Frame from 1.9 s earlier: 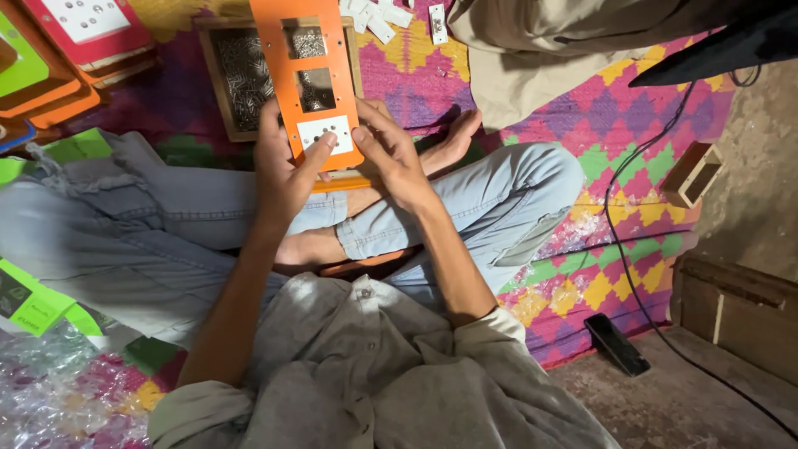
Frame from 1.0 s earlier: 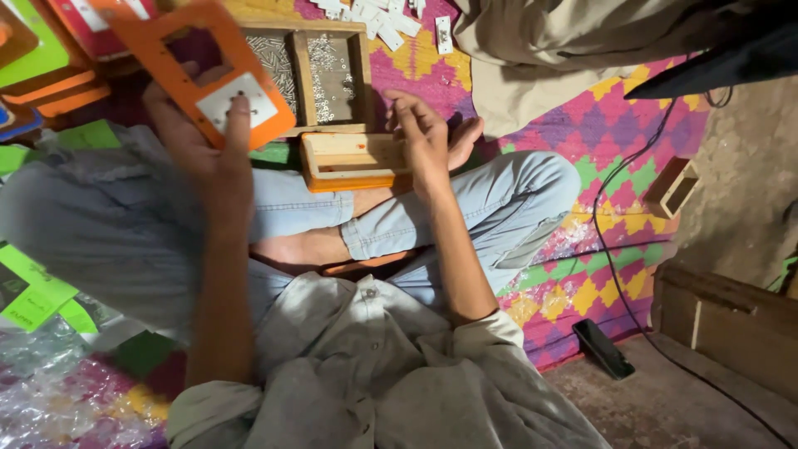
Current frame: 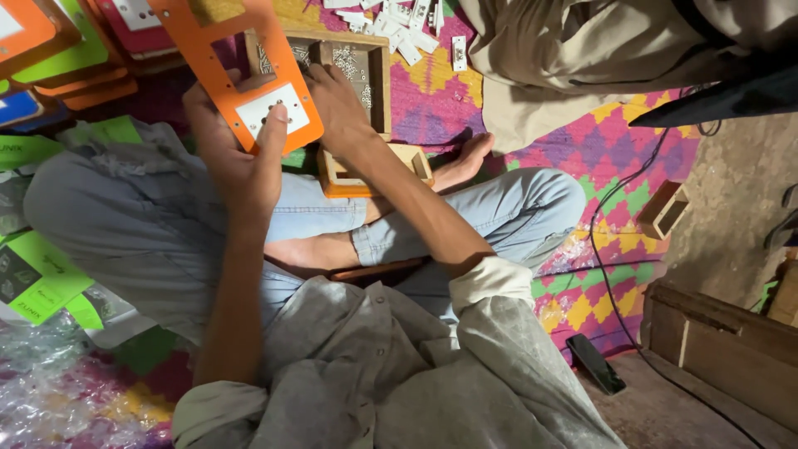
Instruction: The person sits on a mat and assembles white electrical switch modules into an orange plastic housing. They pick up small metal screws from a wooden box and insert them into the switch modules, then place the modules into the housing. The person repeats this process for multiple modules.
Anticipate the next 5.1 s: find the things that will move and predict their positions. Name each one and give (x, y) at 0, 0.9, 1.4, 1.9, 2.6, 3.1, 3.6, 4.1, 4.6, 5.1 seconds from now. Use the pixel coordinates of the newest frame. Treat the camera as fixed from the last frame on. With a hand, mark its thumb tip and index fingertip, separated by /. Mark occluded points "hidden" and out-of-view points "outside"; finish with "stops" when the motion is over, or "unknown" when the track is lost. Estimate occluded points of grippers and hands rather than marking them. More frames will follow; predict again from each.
orange switch plate with white socket: (242, 56) (305, 75) (307, 66) (318, 72) (363, 125) (375, 171) (264, 122) (299, 133) (315, 140) (346, 153)
left hand: (278, 110)/(231, 84) (334, 133)/(296, 107) (337, 129)/(299, 97) (342, 135)/(308, 101) (403, 186)/(413, 135) (414, 205)/(405, 146) (205, 110)/(255, 74) (233, 107)/(296, 75) (260, 111)/(319, 87) (304, 116)/(359, 106)
right hand: (284, 108)/(282, 87) (373, 142)/(368, 133) (360, 139)/(357, 130) (364, 135)/(365, 125) (430, 122)/(426, 129) (432, 126)/(426, 146) (361, 80)/(358, 68) (351, 86)/(357, 75) (363, 96)/(369, 87) (384, 134)/(388, 118)

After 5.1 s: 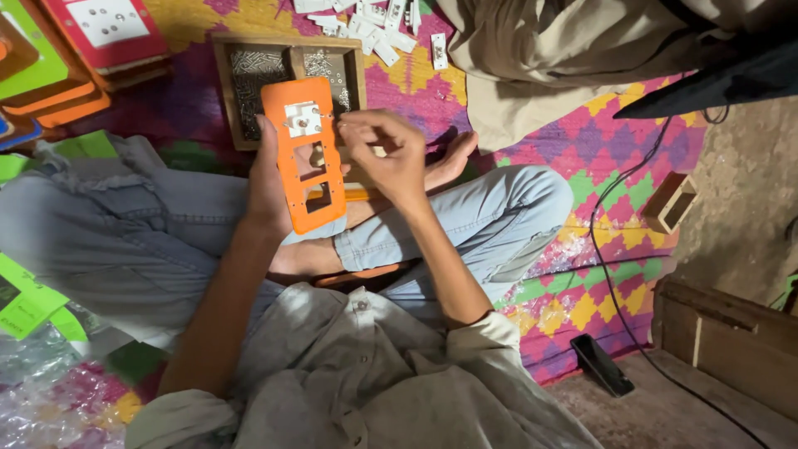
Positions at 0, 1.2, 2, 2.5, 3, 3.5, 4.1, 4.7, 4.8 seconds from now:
orange switch plate with white socket: (305, 155) (318, 160) (316, 161) (315, 161) (317, 163) (315, 161) (317, 163) (318, 167) (321, 169)
left hand: (255, 119)/(318, 106) (270, 120)/(328, 108) (268, 122)/(327, 110) (269, 124)/(323, 110) (272, 126)/(327, 113) (271, 125)/(324, 109) (272, 126)/(326, 112) (277, 130)/(328, 117) (278, 130)/(331, 120)

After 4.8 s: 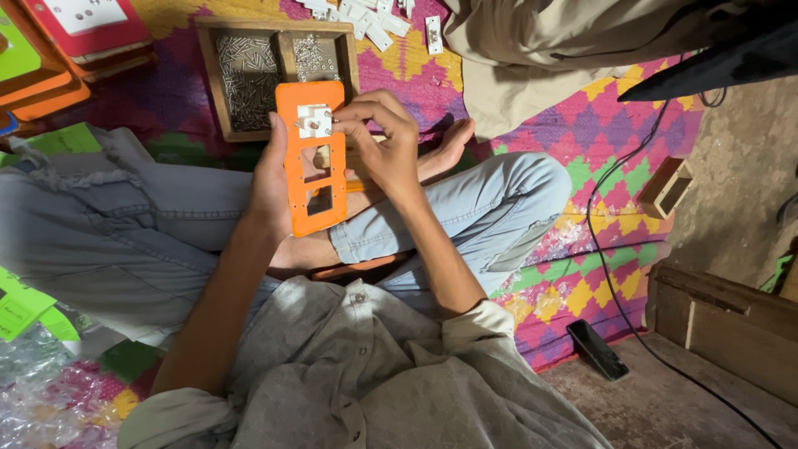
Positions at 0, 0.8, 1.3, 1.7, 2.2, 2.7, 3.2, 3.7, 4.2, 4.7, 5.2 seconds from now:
orange switch plate with white socket: (313, 158) (299, 150) (296, 146) (296, 147) (297, 147) (296, 147) (296, 145) (294, 144) (242, 126) (348, 104) (310, 119)
left hand: (267, 117)/(323, 107) (241, 110)/(312, 93) (233, 106)/(307, 91) (236, 108)/(312, 93) (236, 107)/(312, 93) (237, 105)/(310, 91) (233, 107)/(308, 89) (231, 105)/(306, 88) (173, 101)/(232, 74) (271, 104)/(267, 76) (286, 117)/(266, 95)
right hand: (339, 122)/(341, 114) (329, 141)/(337, 112) (320, 135)/(330, 123) (323, 140)/(331, 112) (320, 140)/(330, 123) (320, 140)/(326, 112) (321, 143)/(325, 108) (324, 143)/(327, 109) (290, 218)/(275, 160) (410, 84)/(394, 81) (394, 88)/(379, 74)

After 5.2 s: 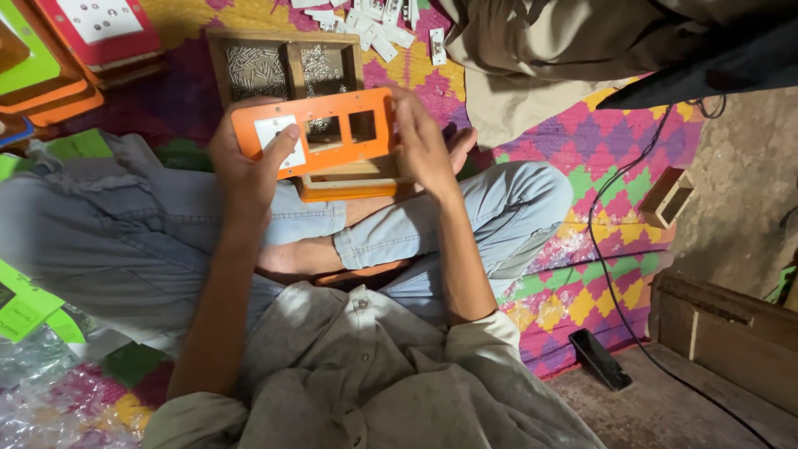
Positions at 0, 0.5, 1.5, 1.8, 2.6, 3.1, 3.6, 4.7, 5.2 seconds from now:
orange switch plate with white socket: (317, 132) (295, 118) (321, 124) (326, 128) (171, 76) (205, 79) (226, 87) (257, 94) (275, 101)
white switch module: hidden (384, 47) (330, 130) (325, 134) (163, 93) (204, 97) (225, 102) (257, 107) (281, 109)
left hand: (293, 130)/(275, 109) (277, 121)/(257, 102) (266, 115)/(281, 107) (312, 137)/(290, 113) (165, 100)/(106, 99) (206, 107)/(152, 104) (230, 109)/(179, 102) (260, 115)/(218, 108) (287, 122)/(248, 113)
right hand: (399, 102)/(384, 88) (367, 45)/(380, 15) (346, 150)/(346, 139) (337, 152)/(338, 155) (277, 112)/(269, 94) (247, 99)/(230, 82) (281, 121)/(290, 119) (365, 98)/(359, 92) (299, 107)/(294, 103)

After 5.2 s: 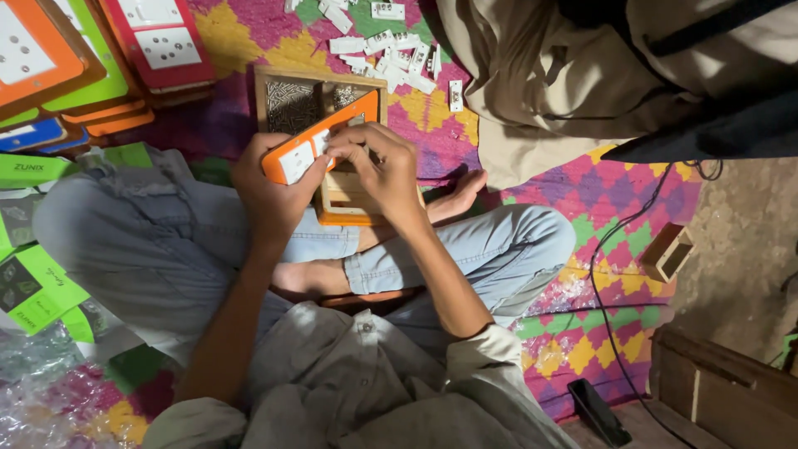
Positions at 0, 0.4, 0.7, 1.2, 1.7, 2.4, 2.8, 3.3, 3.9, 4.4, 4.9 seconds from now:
orange switch plate with white socket: (319, 138) (322, 142) (320, 157) (327, 162) (326, 161) (325, 167) (329, 168) (337, 159) (357, 168) (365, 156) (225, 99)
white switch module: (323, 146) (323, 150) (333, 156) (339, 162) (339, 164) (340, 167) (342, 168) (335, 161) (358, 169) (347, 165) (237, 120)
left hand: (326, 157)/(294, 147) (330, 156)/(298, 149) (336, 163)/(302, 155) (343, 168)/(311, 164) (342, 170)/(312, 156) (341, 175)/(310, 156) (344, 176)/(311, 153) (340, 179)/(298, 139) (363, 201)/(355, 150) (371, 209)/(338, 147) (193, 158)/(234, 113)
right hand: (340, 145)/(336, 142) (339, 146)/(336, 140) (337, 154)/(348, 134) (341, 159)/(346, 139) (340, 158)/(347, 138) (346, 165)/(342, 144) (348, 162)/(344, 143) (383, 147)/(392, 118) (424, 139)/(401, 150) (470, 134)/(421, 136) (358, 130)/(355, 114)

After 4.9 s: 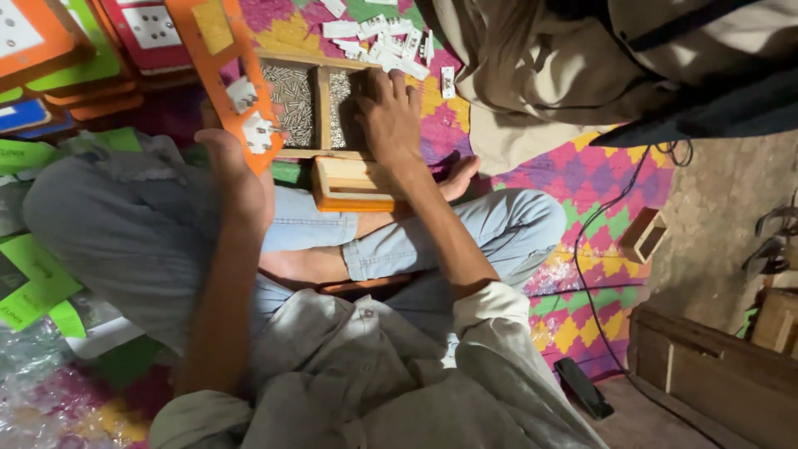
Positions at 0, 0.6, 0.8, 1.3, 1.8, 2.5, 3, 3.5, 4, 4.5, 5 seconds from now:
orange switch plate with white socket: (229, 72) (254, 76) (270, 83) (310, 99) (320, 102) (322, 105) (329, 108) (325, 108) (328, 109) (329, 109) (336, 112)
white switch module: (242, 95) (268, 102) (280, 105) (314, 117) (323, 121) (324, 122) (330, 126) (329, 126) (331, 128) (331, 128) (336, 132)
left hand: (200, 132)/(237, 88) (209, 108)/(278, 82) (226, 108)/(292, 87) (274, 112)/(328, 102) (286, 115)/(335, 108) (290, 116)/(337, 110) (297, 121)/(336, 117) (293, 122)/(334, 117) (290, 119)/(338, 119) (290, 123)/(338, 119) (296, 124)/(341, 117)
right hand: (357, 111)/(353, 94) (360, 115)/(353, 109) (367, 129)/(358, 110) (369, 115)/(372, 104) (377, 114)/(373, 99) (378, 119)/(379, 107) (358, 136)/(355, 120) (356, 133)/(352, 120) (354, 133)/(353, 119) (349, 136)/(356, 130) (345, 144)/(366, 128)

